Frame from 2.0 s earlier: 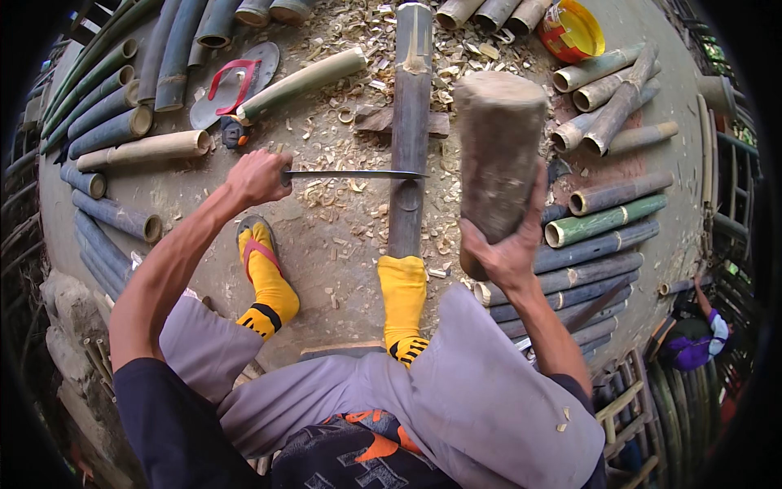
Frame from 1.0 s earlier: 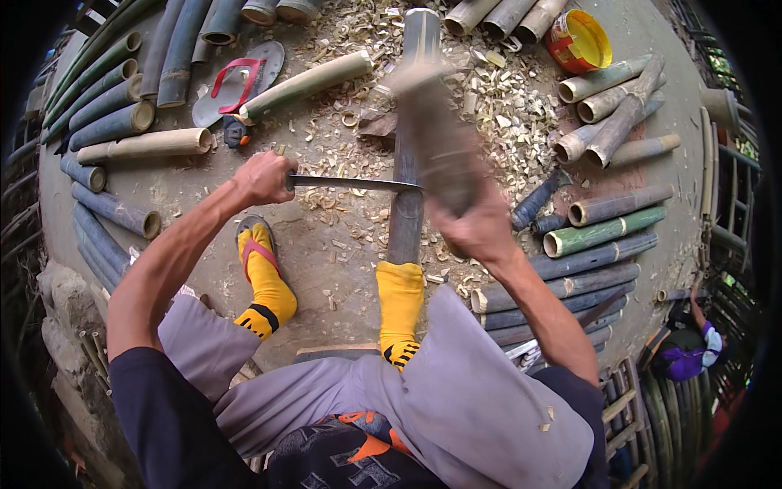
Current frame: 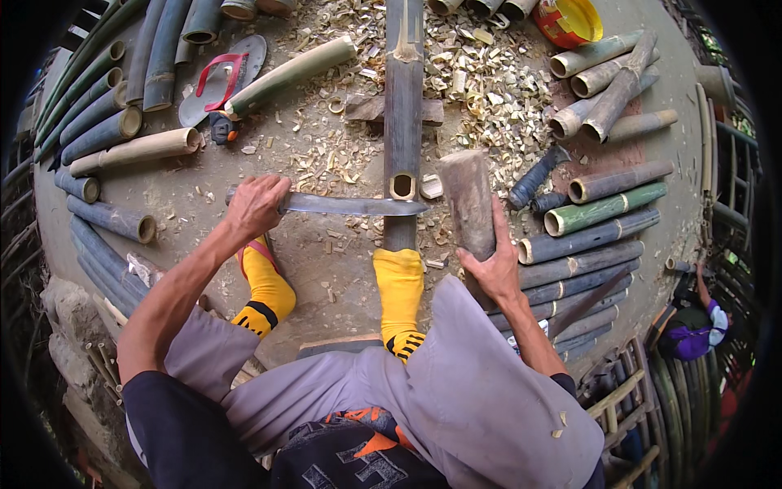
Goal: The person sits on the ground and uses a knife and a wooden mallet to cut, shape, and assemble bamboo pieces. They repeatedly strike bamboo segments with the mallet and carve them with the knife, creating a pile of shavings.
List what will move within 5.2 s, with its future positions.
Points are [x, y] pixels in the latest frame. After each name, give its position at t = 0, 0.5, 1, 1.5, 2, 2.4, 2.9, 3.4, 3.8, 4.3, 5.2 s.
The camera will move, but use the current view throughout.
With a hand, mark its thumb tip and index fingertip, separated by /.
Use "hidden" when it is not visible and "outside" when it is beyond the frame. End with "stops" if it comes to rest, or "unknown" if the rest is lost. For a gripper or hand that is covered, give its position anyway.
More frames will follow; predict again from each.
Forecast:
wooden mallet: [470, 218] [392, 301] [393, 237] [497, 173] [454, 213] [470, 222] [453, 212] [491, 134] stops
long machete knife: [330, 204] [328, 203] [331, 197] [344, 140] [334, 179] [335, 200] [344, 179] [364, 125] [328, 145] [327, 143] [582, 251]
left hand: [276, 202]/[280, 191] [275, 197]/[278, 185] [277, 186]/[280, 178] [292, 181]/[290, 164] [289, 195]/[289, 179] [283, 194]/[282, 182] [299, 203]/[297, 187] [381, 188]/[371, 183] [360, 197]/[349, 194] [362, 187]/[351, 185] [401, 207]/[391, 180]
right hand: [463, 252]/[496, 196] [431, 283]/[404, 268] [427, 267]/[403, 236] [483, 208]/[527, 152] [458, 250]/[477, 183] [466, 255]/[499, 192] [446, 249]/[480, 198] [433, 199]/[428, 179] [440, 228]/[441, 215] outside [535, 294]/[556, 289]

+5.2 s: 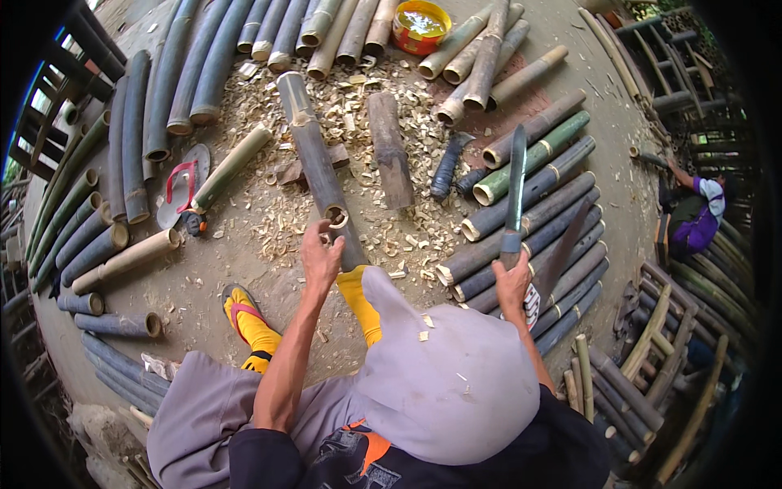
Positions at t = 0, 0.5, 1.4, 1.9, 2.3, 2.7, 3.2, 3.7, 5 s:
short curved carving knife with black handle: [450, 165] [450, 165] [452, 204] [439, 92] [442, 41] [387, 197] [370, 219] [356, 256] [366, 228]
left hand: [343, 238]/[328, 221] [347, 252]/[325, 238] [351, 246]/[332, 238] [351, 253]/[332, 245] [352, 261]/[334, 252] [352, 229]/[374, 220] [368, 220]/[386, 215] [359, 244]/[369, 257] [367, 227]/[380, 238]
right hand: [495, 261]/[515, 249] [508, 233]/[524, 217] [437, 217]/[446, 209] [440, 100]/[445, 90] [437, 31]/[442, 38] [405, 219]/[398, 197] [414, 218]/[375, 215] [371, 288]/[361, 249] [385, 246]/[370, 227]

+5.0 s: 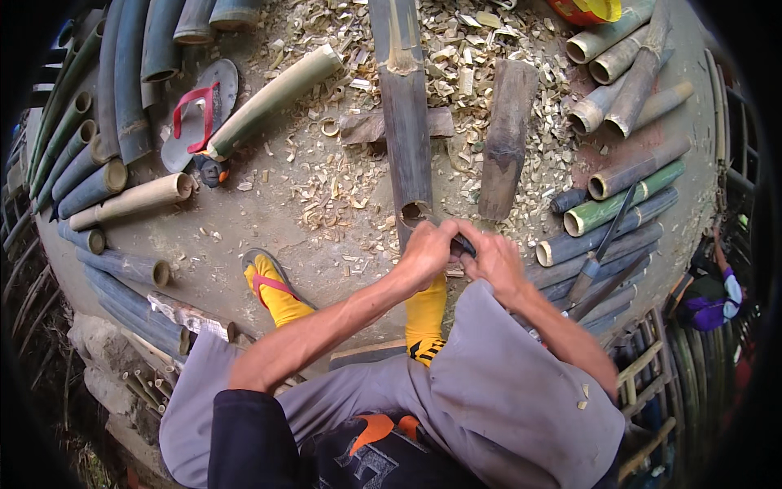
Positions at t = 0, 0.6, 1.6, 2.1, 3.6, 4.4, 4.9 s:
short curved carving knife with black handle: [455, 241] [464, 246] [356, 204] [346, 268] [352, 281] [382, 185] [507, 227]
left hand: [449, 224]/[458, 238] [471, 269]/[486, 250] [321, 212]/[321, 200] [342, 288]/[335, 268] [355, 296]/[348, 279] [344, 190]/[343, 177] [435, 266]/[435, 228]
right hand: [464, 255]/[453, 225] [468, 256]/[459, 229] [365, 224]/[358, 196] [367, 272]/[345, 256] [366, 274]/[369, 273] [379, 209]/[374, 181] [483, 228]/[497, 200]

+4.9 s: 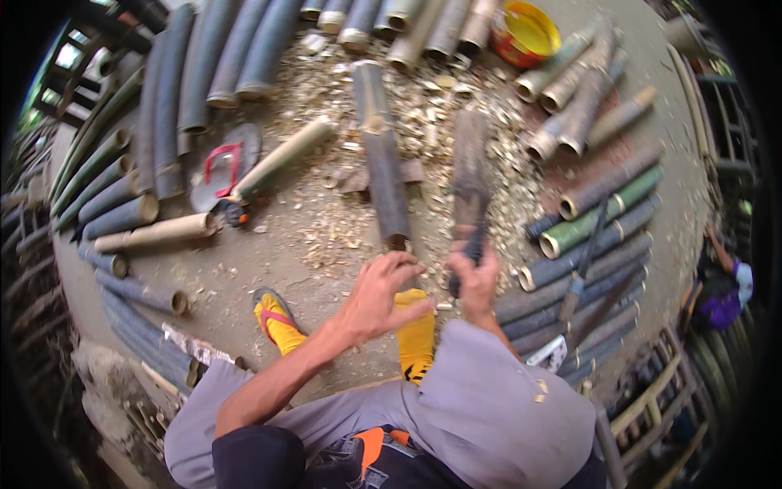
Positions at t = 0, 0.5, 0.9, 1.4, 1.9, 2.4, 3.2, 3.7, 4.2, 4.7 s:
short curved carving knife with black handle: [472, 247] [538, 197] [529, 205] [529, 205] [529, 205] [529, 205] [529, 205] [536, 195] [518, 251] [475, 250]
short green shaved bamboo tube: [283, 158] [290, 157] [316, 193] [429, 270] [428, 280] [389, 267] [424, 289] [396, 282] [401, 283] [409, 327]
left hand: [411, 284]/[408, 251] [279, 194]/[264, 167] [300, 226]/[308, 196] [442, 334]/[437, 275] [447, 324]/[433, 285] [407, 293]/[369, 246] [428, 295]/[422, 257] [436, 311]/[416, 274] [430, 297]/[419, 274] [432, 353]/[429, 328]
right hand: [454, 252]/[466, 230] [527, 195]/[555, 190] [445, 228]/[457, 186] [400, 267]/[414, 231] [415, 278]/[420, 246] [362, 288]/[346, 247] [383, 312]/[385, 271] [516, 197]/[546, 185] [506, 252]/[519, 233] [465, 269]/[475, 240]

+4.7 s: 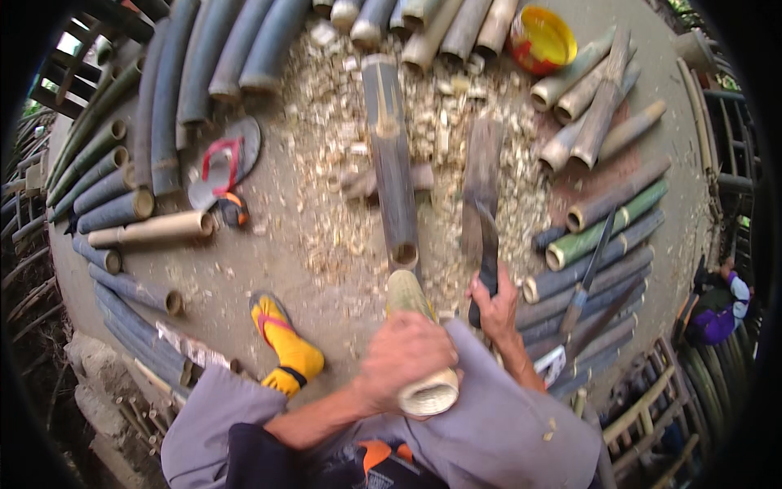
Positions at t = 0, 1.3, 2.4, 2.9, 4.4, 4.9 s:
short curved carving knife with black handle: [486, 263] [438, 273] [340, 292] [397, 337] [553, 205] [543, 212]
short green shaved bamboo tube: [418, 340] [264, 191] [264, 191] [264, 191] [261, 185] [322, 207]
left hand: [444, 370]/[444, 347] [445, 262]/[457, 268] [329, 317]/[323, 291] [403, 350]/[391, 328] [269, 235]/[241, 217] [360, 244]/[337, 240]
right hand: [474, 280]/[485, 251] [464, 294]/[452, 259] [358, 308]/[341, 276] [399, 328]/[390, 326] [536, 201]/[563, 204] [409, 227]/[407, 211]

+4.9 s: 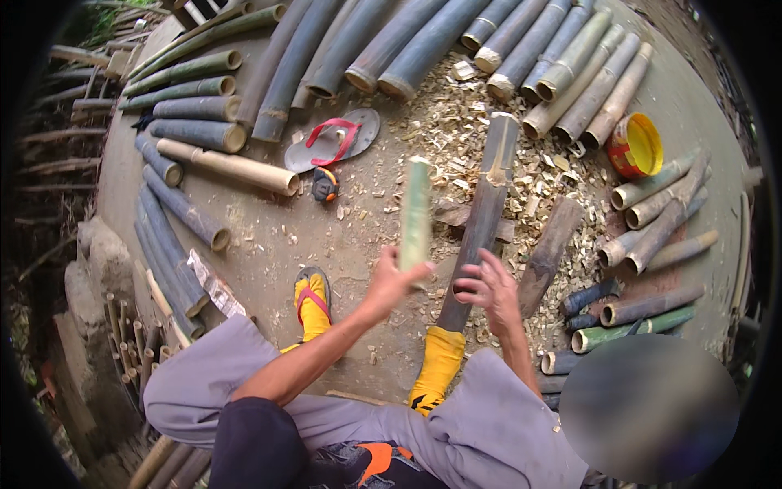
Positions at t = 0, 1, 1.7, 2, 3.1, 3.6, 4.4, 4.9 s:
long machete knife: [600, 366] [600, 366] [600, 366] [600, 366] hidden [370, 256] [375, 255] [372, 275]
short green shaved bamboo tube: [415, 220] [496, 343] [435, 336] [332, 291] [303, 276] [297, 282] stops
flat whitish wooden board: [215, 284] [221, 274] [362, 291] stops
left hand: [434, 266]/[410, 253] [286, 283]/[265, 281] [313, 308]/[303, 263] [354, 305]/[345, 271] [271, 249]/[272, 243] [269, 257]/[265, 254] [259, 268]/[256, 259] [261, 265]/[258, 258]
right hand: [479, 268]/[479, 253] [468, 382]/[492, 353] [452, 347]/[430, 335] [502, 335]/[497, 315] unknown

